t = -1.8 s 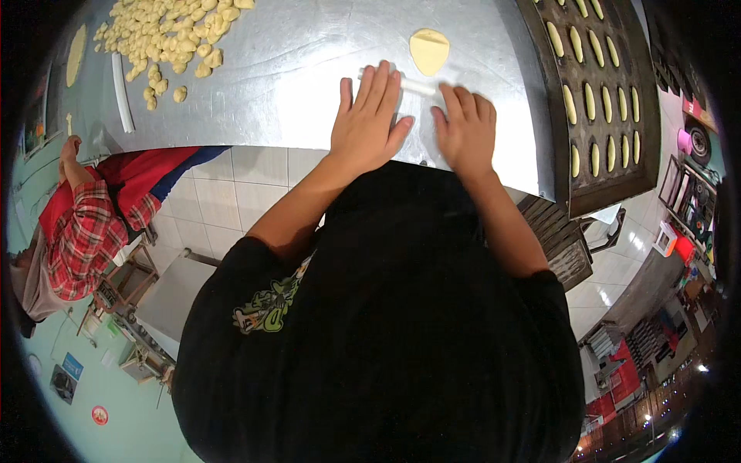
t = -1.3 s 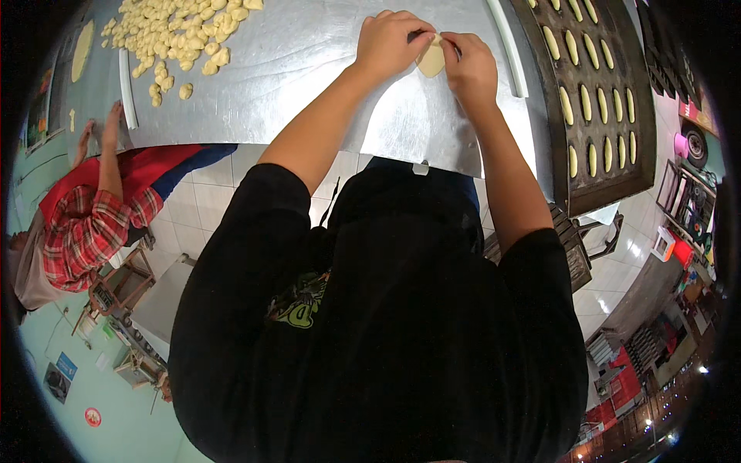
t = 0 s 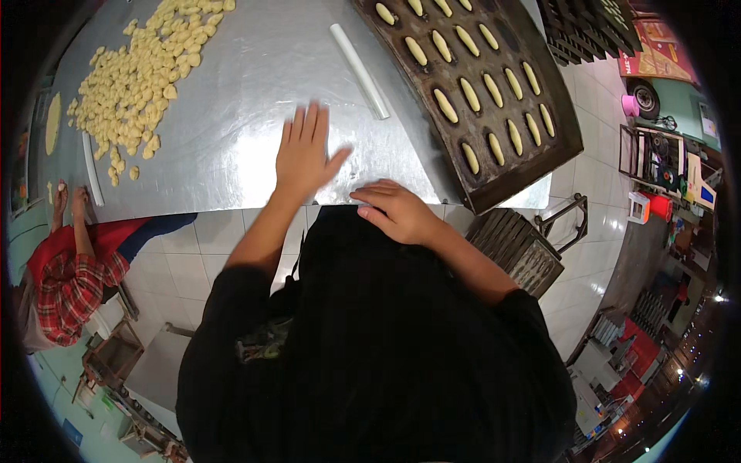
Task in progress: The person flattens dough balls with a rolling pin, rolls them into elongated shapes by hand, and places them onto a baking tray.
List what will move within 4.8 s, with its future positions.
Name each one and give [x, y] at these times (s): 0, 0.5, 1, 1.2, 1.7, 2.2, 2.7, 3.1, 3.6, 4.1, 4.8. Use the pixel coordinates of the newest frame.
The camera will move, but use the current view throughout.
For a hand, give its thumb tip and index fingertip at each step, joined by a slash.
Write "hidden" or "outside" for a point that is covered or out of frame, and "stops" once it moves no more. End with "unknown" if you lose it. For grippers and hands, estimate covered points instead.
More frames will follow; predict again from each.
white rolling pin: [360, 71] [360, 71] [360, 71] [360, 71] [360, 71] [360, 71] [360, 71] [360, 71] [360, 71] [358, 83] [311, 132]
piece of yellow dough: hidden [309, 136] [456, 50] [498, 35] [496, 32] [500, 33] [503, 32] [493, 33] [506, 33] stops
left hand: [344, 148]/[319, 110] [280, 50]/[281, 29] [304, 86]/[294, 76] [297, 88]/[284, 79] [299, 90]/[286, 81] [297, 92]/[287, 82] [486, 44]/[497, 29] [476, 37]/[485, 24] [315, 18]/[311, 2] [191, 69]/[195, 60] [306, 138]/[305, 109]
right hand: [363, 215]/[357, 199] [323, 153]/[318, 135] outside [501, 50]/[505, 39] [491, 34]/[497, 28] [501, 41]/[503, 32] [500, 43]/[502, 36] [498, 43]/[499, 37] [423, 69]/[417, 47] [382, 131]/[377, 93] [334, 136]/[338, 106]

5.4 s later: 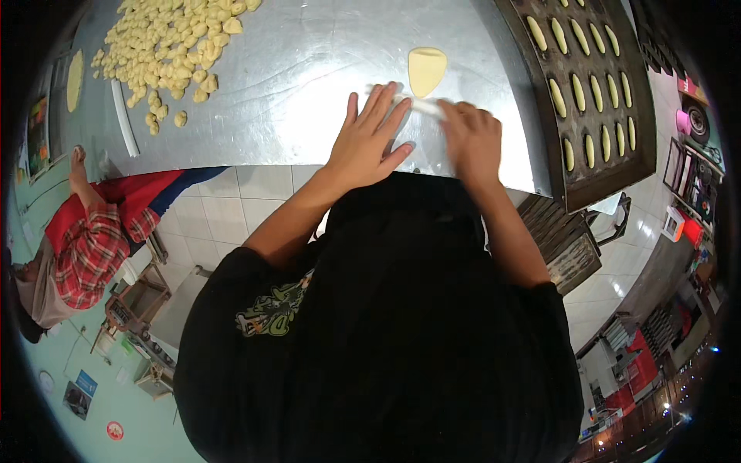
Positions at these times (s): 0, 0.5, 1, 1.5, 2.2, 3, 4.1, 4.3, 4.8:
white rolling pin: [423, 105] [508, 38] stops
piece of yellow dough: [426, 69] [427, 76] [421, 91] [420, 96] [419, 101] [421, 113] [595, 25] [611, 21] outside
left hand: [407, 129]/[403, 88] [422, 63]/[423, 52] [410, 140]/[414, 94] [457, 138]/[429, 88] [453, 49]/[414, 15] [383, 12]/outside [442, 100]/[394, 77] unknown
right hand: [445, 118]/[447, 91] [436, 63]/[435, 51] [415, 136]/[429, 95] [459, 203]/[452, 183] [516, 200]/[503, 186] [440, 117]/[430, 99] unknown

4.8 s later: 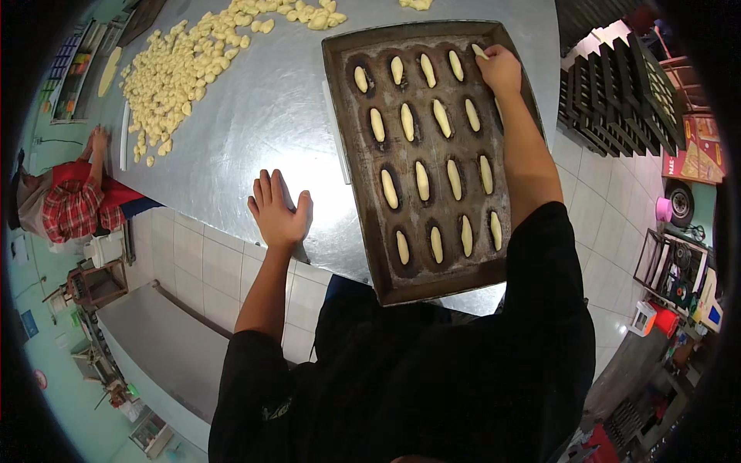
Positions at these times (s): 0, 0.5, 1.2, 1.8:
piece of yellow dough: [480, 53] [480, 60] [372, 88] [372, 88]
left hand: [305, 195]/[273, 172] [309, 194]/[276, 171] [157, 380]/[211, 414] [146, 394]/outside
right hand: [476, 56]/[486, 54] [484, 62]/[493, 59] [476, 244]/[483, 233] [450, 313]/[462, 302]

